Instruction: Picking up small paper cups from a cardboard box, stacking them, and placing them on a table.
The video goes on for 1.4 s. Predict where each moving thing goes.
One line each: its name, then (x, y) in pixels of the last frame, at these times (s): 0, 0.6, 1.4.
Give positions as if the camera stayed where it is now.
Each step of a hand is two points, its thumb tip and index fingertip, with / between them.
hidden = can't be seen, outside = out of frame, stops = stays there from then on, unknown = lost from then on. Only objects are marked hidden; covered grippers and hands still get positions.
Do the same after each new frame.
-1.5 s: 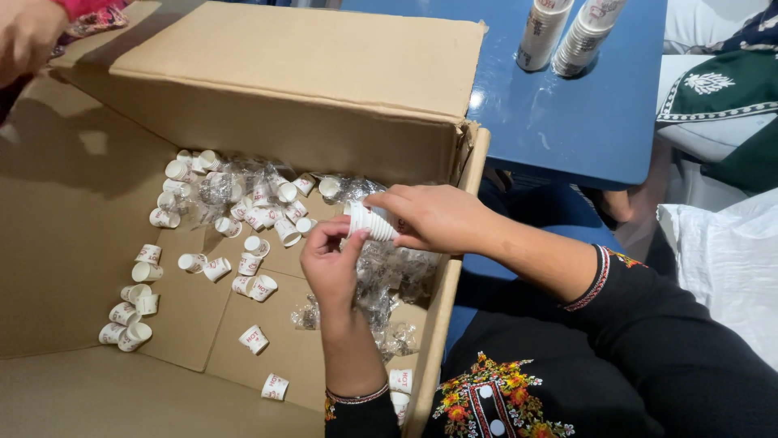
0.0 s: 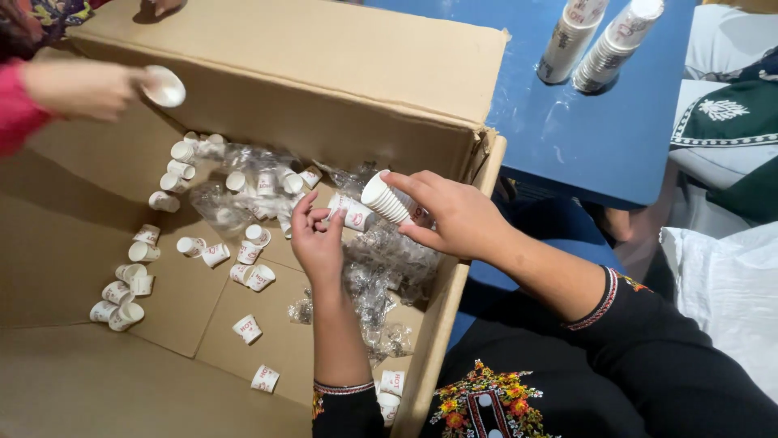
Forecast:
stack of white paper cups: (389, 201) (386, 217) (391, 202)
left hand: (345, 213)/(321, 194) (348, 220)/(329, 207) (379, 223)/(377, 217)
right hand: (405, 229)/(387, 177) (409, 236)/(372, 194) (403, 231)/(385, 173)

